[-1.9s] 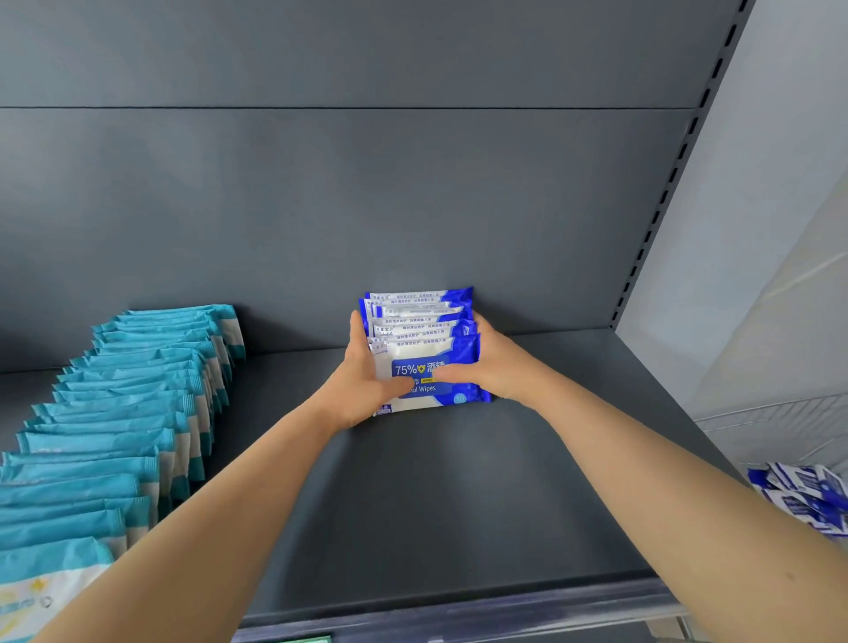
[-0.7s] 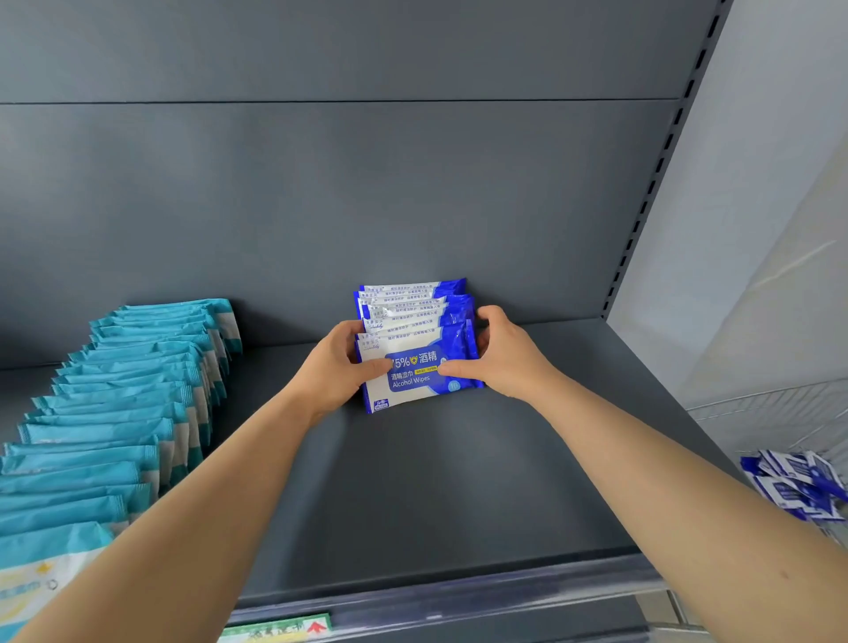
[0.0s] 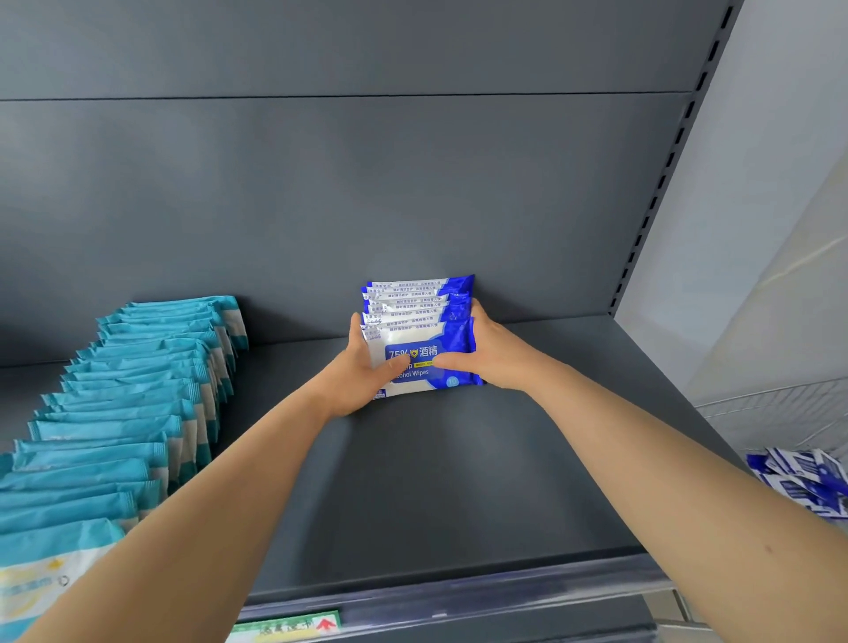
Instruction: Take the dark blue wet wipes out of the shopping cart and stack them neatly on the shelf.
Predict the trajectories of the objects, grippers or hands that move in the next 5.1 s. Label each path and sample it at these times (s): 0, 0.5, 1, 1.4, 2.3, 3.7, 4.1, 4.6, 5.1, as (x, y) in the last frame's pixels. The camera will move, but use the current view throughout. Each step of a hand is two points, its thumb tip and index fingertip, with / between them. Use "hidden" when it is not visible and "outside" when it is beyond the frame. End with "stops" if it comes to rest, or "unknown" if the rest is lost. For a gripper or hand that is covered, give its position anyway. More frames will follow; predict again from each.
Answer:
bunch of dark blue wet wipe packs: hidden hidden hidden hidden hidden (763, 476) (753, 476) (776, 443) outside
bunch of dark blue wet wipe packs: hidden hidden hidden hidden outside (846, 480) (802, 479) (837, 449) outside
left hand: (407, 359)/(381, 319) (402, 339)/(363, 295) (825, 418)/(778, 398) outside (814, 455)/(797, 449) (760, 470)/(734, 461) (749, 472)/(735, 466) (770, 437)/(755, 429) (837, 412)/(826, 403)
right hand: (432, 360)/(447, 304) (482, 352)/(497, 310) outside/(838, 389) outside outside outside/(846, 481) (810, 480)/(812, 478) outside outside

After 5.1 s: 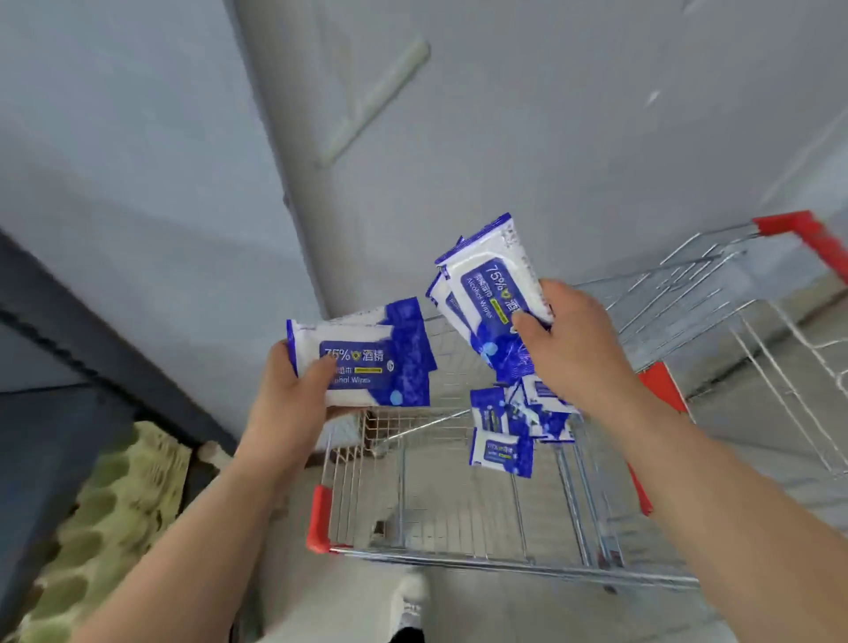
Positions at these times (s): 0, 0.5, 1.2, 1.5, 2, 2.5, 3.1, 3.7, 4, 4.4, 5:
bunch of dark blue wet wipe packs: (362, 358) outside outside outside outside outside outside outside outside outside outside
bunch of dark blue wet wipe packs: (493, 297) outside outside outside outside outside outside outside outside outside outside
left hand: (331, 357)/(329, 341) outside unknown
right hand: (519, 309)/(512, 303) outside outside outside outside outside outside outside outside outside outside

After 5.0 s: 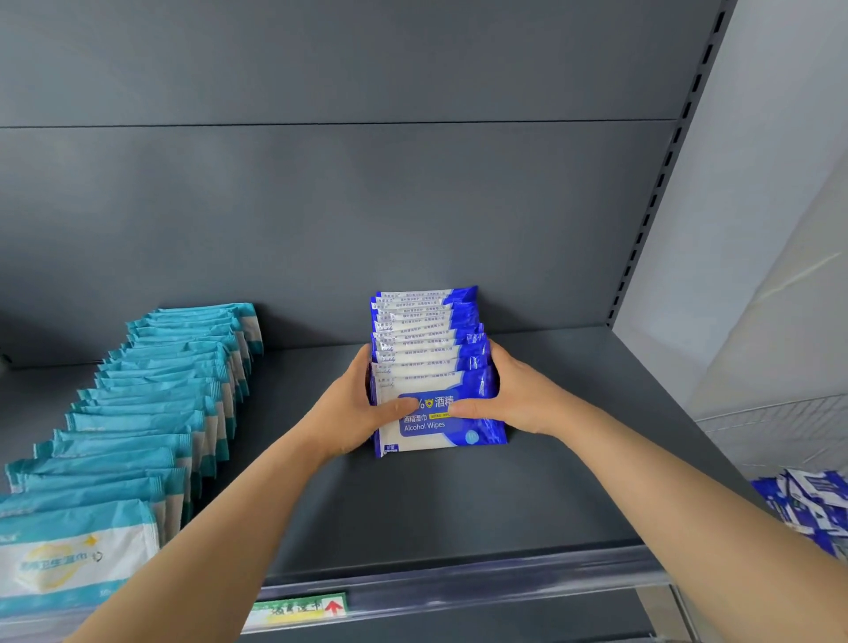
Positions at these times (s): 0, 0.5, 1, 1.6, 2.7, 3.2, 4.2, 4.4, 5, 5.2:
bunch of dark blue wet wipe packs: (435, 415) (431, 359) stops
bunch of dark blue wet wipe packs: (429, 366) (432, 346) hidden hidden hidden hidden hidden hidden hidden hidden
bunch of dark blue wet wipe packs: hidden hidden hidden hidden (773, 510) (775, 498) (773, 494) (770, 487) (811, 442) (839, 428)
bunch of dark blue wet wipe packs: hidden hidden hidden hidden (829, 484) (821, 488) (826, 511) (834, 511) outside outside
left hand: (419, 405)/(401, 352) (483, 389)/(472, 364) outside outside (802, 546)/(781, 534) (773, 503)/(756, 498) (781, 504)/(771, 497) (778, 498)/(767, 489) (812, 454)/(797, 439) (843, 439)/(827, 425)
right hand: (447, 412)/(458, 343) (547, 405)/(550, 356) outside outside (830, 532)/(822, 525) (832, 495)/(821, 484) (824, 510)/(821, 496) (831, 510)/(838, 505) outside outside

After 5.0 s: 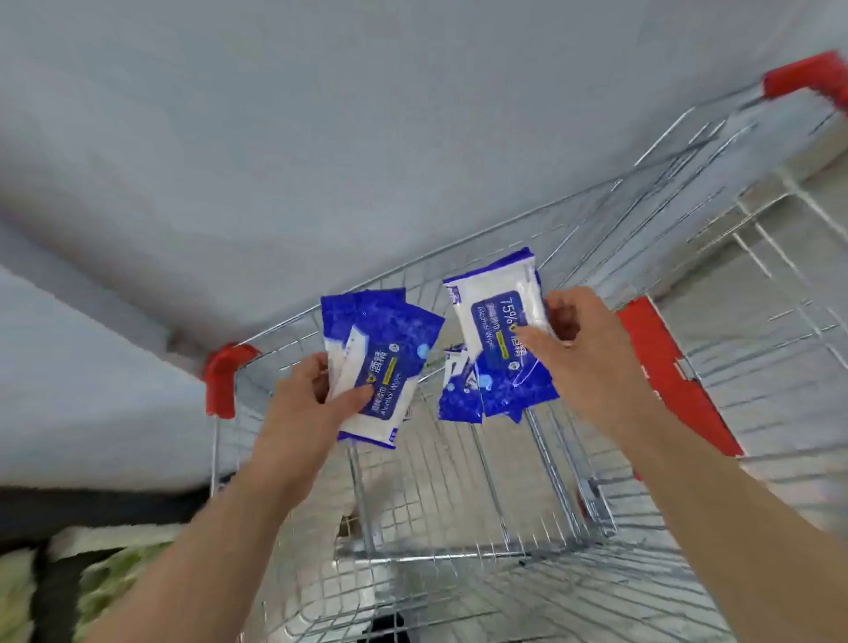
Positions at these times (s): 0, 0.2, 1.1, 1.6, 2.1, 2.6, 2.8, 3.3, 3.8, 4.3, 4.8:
bunch of dark blue wet wipe packs: (379, 365) (268, 447) hidden hidden hidden hidden hidden hidden hidden hidden hidden
bunch of dark blue wet wipe packs: (501, 334) (492, 362) hidden hidden hidden hidden hidden hidden hidden hidden hidden
left hand: (369, 395)/(360, 363) (286, 443)/(275, 399) unknown

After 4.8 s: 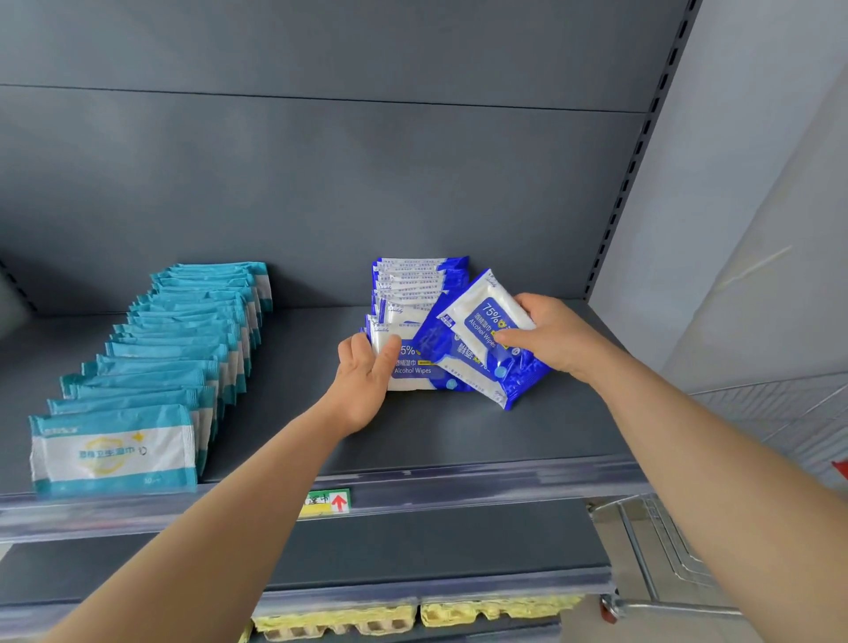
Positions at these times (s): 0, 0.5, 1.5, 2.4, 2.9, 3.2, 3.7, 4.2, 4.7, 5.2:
bunch of dark blue wet wipe packs: (411, 358) (400, 354) (409, 331) (424, 342) (424, 353) stops
bunch of dark blue wet wipe packs: (482, 338) (476, 338) (447, 377) (430, 384) (421, 418) stops
bunch of dark blue wet wipe packs: hidden hidden hidden hidden hidden hidden hidden hidden (816, 455) (769, 491)
left hand: (397, 340)/(385, 340) (430, 384)/(385, 343) (417, 360)/(389, 347) (419, 392)/(390, 334) (412, 371)/(377, 314) (545, 357)/(534, 335) outside/(838, 399) outside (785, 432)/(777, 423) (737, 470)/(730, 461)
right hand: (494, 335)/(496, 322) (483, 336)/(489, 329) (444, 378)/(447, 335) (431, 393)/(439, 332) (460, 374)/(480, 339) (575, 365)/(580, 334) outside outside (840, 454)/(836, 447) (769, 495)/(771, 480)

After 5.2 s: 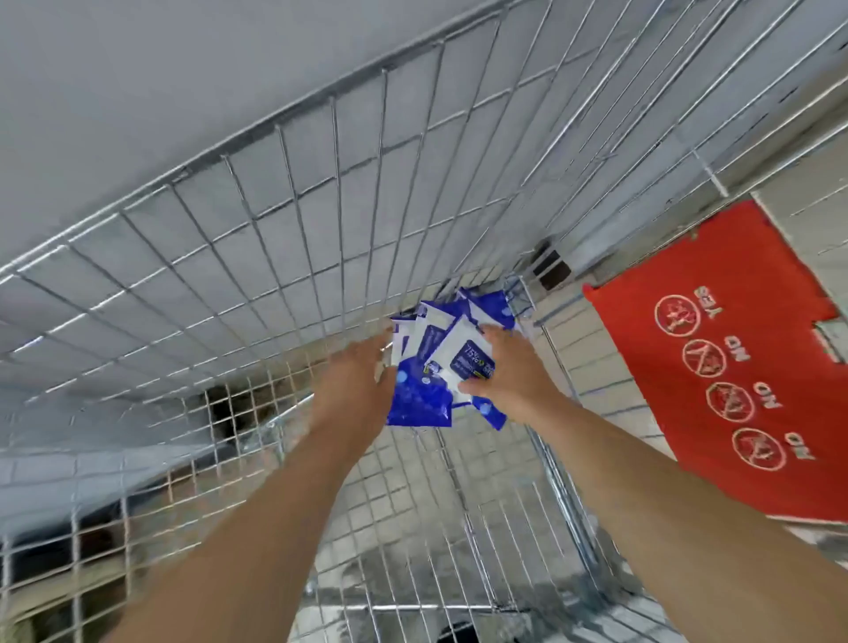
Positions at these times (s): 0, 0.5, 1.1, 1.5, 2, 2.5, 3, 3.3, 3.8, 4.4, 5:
bunch of dark blue wet wipe packs: (417, 384) (419, 372) (406, 373) (346, 383) (54, 440) hidden hidden hidden hidden hidden hidden
bunch of dark blue wet wipe packs: (470, 367) (506, 351) (496, 354) (453, 361) (442, 322) hidden hidden hidden hidden hidden hidden
left hand: (390, 365)/(388, 338) (407, 368)/(395, 367) (403, 368)/(382, 350) (346, 375)/(341, 367) (164, 400)/(162, 359) unknown
right hand: (462, 387)/(481, 336) (500, 345)/(509, 330) (486, 343)/(498, 332) (450, 350)/(465, 345) (467, 305)/(476, 272) unknown

